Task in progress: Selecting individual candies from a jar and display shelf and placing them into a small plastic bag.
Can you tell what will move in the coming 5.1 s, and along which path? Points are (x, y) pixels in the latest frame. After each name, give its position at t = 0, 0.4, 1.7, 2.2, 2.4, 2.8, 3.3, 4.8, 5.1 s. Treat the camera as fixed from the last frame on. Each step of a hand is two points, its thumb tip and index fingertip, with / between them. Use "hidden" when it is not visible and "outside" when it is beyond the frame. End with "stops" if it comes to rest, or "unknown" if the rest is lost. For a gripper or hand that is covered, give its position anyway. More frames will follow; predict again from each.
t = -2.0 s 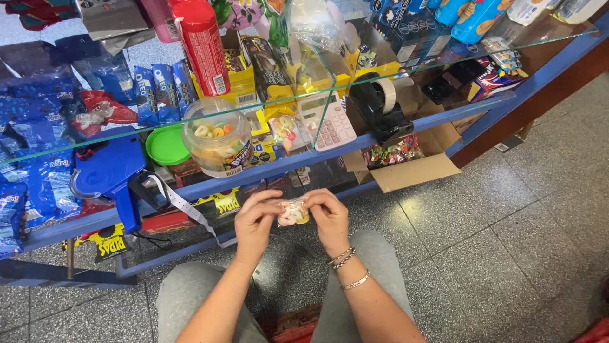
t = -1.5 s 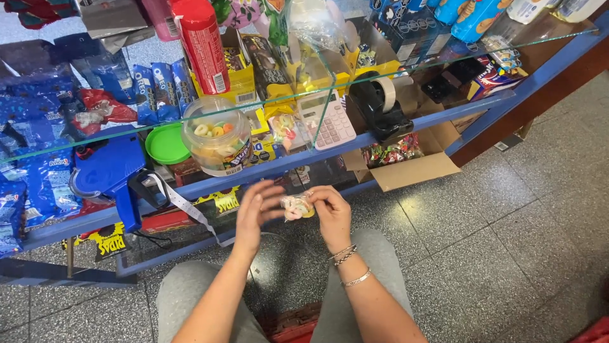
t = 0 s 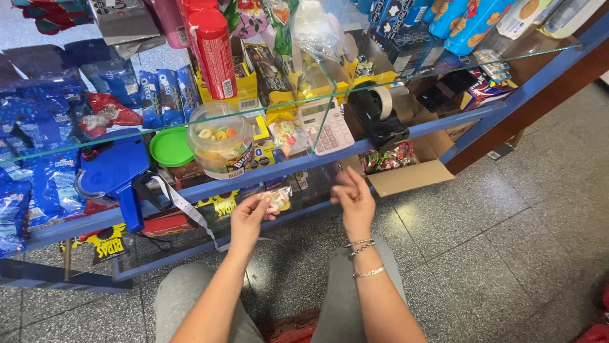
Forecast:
piece of clear tape: hidden hidden (392, 138) (397, 132) (397, 133) (408, 141) (285, 186) hidden hidden
left hand: (267, 200)/(269, 197) (270, 200)/(270, 195) (269, 187)/(270, 185) (268, 190)/(270, 187) (267, 190)/(269, 187) (265, 188)/(267, 186) (268, 191)/(267, 186) (278, 200)/(275, 192) (283, 211)/(291, 203)
right hand: (340, 187)/(344, 176) (356, 180)/(352, 170) (398, 134)/(402, 137) (398, 132)/(400, 136) (395, 134)/(400, 137) (414, 142)/(413, 143) (281, 198)/(295, 172) (276, 216)/(278, 201) (301, 191)/(284, 193)

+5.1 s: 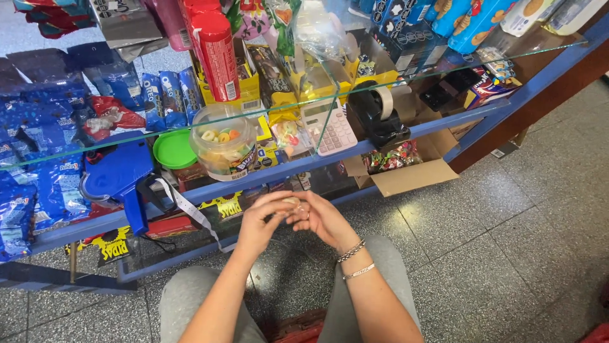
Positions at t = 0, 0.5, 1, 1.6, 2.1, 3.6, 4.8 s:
small clear bag filled with ring candies: (293, 205) (284, 202) (295, 173) (293, 141) stops
small clear plastic bag: hidden hidden hidden hidden hidden (319, 33) (285, 205)
left hand: (287, 213)/(295, 204) (281, 205)/(278, 191) (266, 195)/(254, 175) (267, 192)/(273, 188) (267, 191)/(275, 190) (264, 191)/(271, 190) (279, 206)/(282, 209)
right hand: (305, 192)/(288, 195) (291, 209)/(290, 193) (302, 181)/(304, 178) (285, 171)/(291, 156) (326, 109)/(333, 92) (335, 38)/(339, 42) (304, 204)/(301, 204)

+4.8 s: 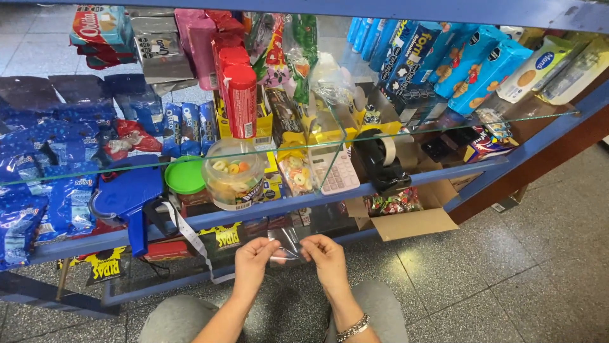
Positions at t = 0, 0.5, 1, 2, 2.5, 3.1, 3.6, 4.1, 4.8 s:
small clear plastic bag: (285, 242) (288, 245) (290, 248) (295, 250) (285, 253) (287, 251) (292, 257) (286, 254) (298, 260)
left hand: (278, 243)/(281, 246) (277, 246)/(277, 247) (276, 246)/(280, 242) (281, 249)/(283, 246) (272, 241)/(278, 242) (278, 246)/(279, 248) (295, 260)/(293, 252) (286, 254)/(287, 253) (291, 269)/(297, 259)
right hand: (303, 243)/(301, 243) (303, 243)/(302, 245) (305, 243)/(304, 244) (305, 244)/(305, 248) (300, 243)/(299, 244) (301, 246)/(301, 245) (296, 247)/(296, 250) (289, 258)/(291, 253) (306, 258)/(304, 251)

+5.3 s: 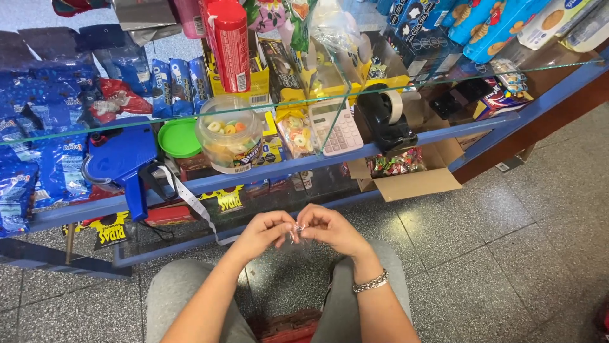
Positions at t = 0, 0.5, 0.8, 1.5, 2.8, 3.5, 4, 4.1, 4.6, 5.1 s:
small clear plastic bag: (295, 232) (289, 260) (287, 276) (292, 307) (276, 212) (279, 195) (274, 192) (275, 194) (272, 195) (277, 196)
yellow-orange ring candy: hidden hidden hidden hidden hidden hidden (248, 146) (262, 164) (270, 201) (275, 201)
left hand: (294, 225)/(299, 230) (289, 233)/(290, 243) (287, 258)/(288, 261) (286, 284)/(289, 296) (294, 224)/(289, 203) (296, 209)/(292, 187) (290, 203)/(285, 185) (290, 204)/(284, 187) (290, 201)/(281, 188) (295, 205)/(287, 188)
right hand: (299, 233)/(302, 231) (308, 252)/(302, 260) (305, 265)/(296, 282) (310, 280)/(295, 301) (310, 195)/(304, 194) (229, 128)/(227, 129) (253, 138)/(255, 136) (271, 165)/(271, 161) (258, 161)/(253, 156) (226, 123)/(226, 126)

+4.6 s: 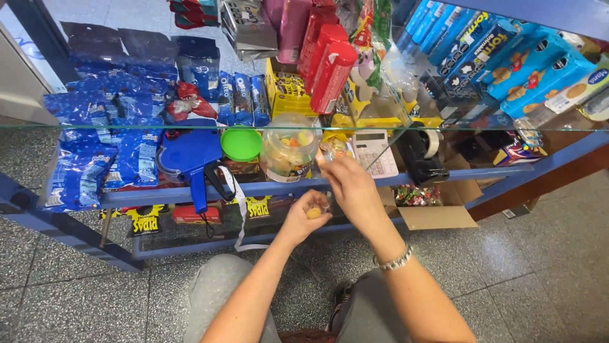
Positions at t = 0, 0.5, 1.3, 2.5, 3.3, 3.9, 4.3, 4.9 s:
pale green ring candy: hidden hidden (328, 164) (318, 211) (317, 208) (320, 208) stops
right hand: (324, 174)/(320, 169) (283, 137)/(282, 140) (335, 167)/(332, 158) (278, 143)/(267, 152) (288, 139)/(285, 141) (290, 134)/(288, 136) (290, 134)/(291, 136) (288, 136)/(286, 136)

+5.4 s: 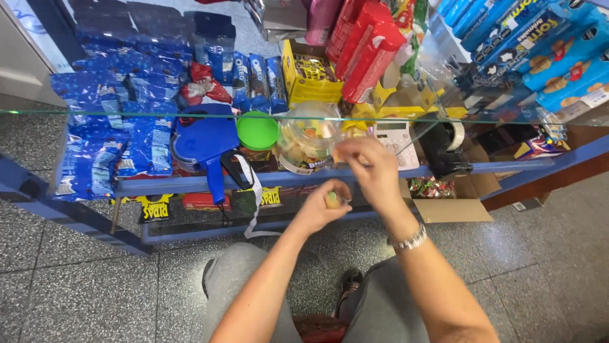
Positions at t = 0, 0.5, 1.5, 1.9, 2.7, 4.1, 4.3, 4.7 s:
small clear plastic bag: (334, 198) (338, 202) (340, 210) (350, 216) (368, 217) (363, 212) stops
clear plastic candy jar: (308, 139) (308, 139) (308, 139) (308, 139) (341, 212) (311, 166) (310, 157) (304, 145)
cream and pink ring candy: (335, 155) (335, 204) (337, 211) (348, 213) (368, 218) (362, 214) (360, 214) (364, 213)
left hand: (352, 209)/(349, 190) (352, 215)/(351, 194) (350, 219)/(350, 214) (359, 223)/(357, 196) (358, 245)/(347, 244) (302, 139)/(307, 138) (315, 123)/(318, 124) (328, 115)/(340, 124)
right hand: (339, 154)/(336, 148) (349, 196)/(351, 184) (371, 206)/(352, 206) (368, 212)/(345, 207) (386, 205)/(365, 203) (381, 199)/(362, 200) stops

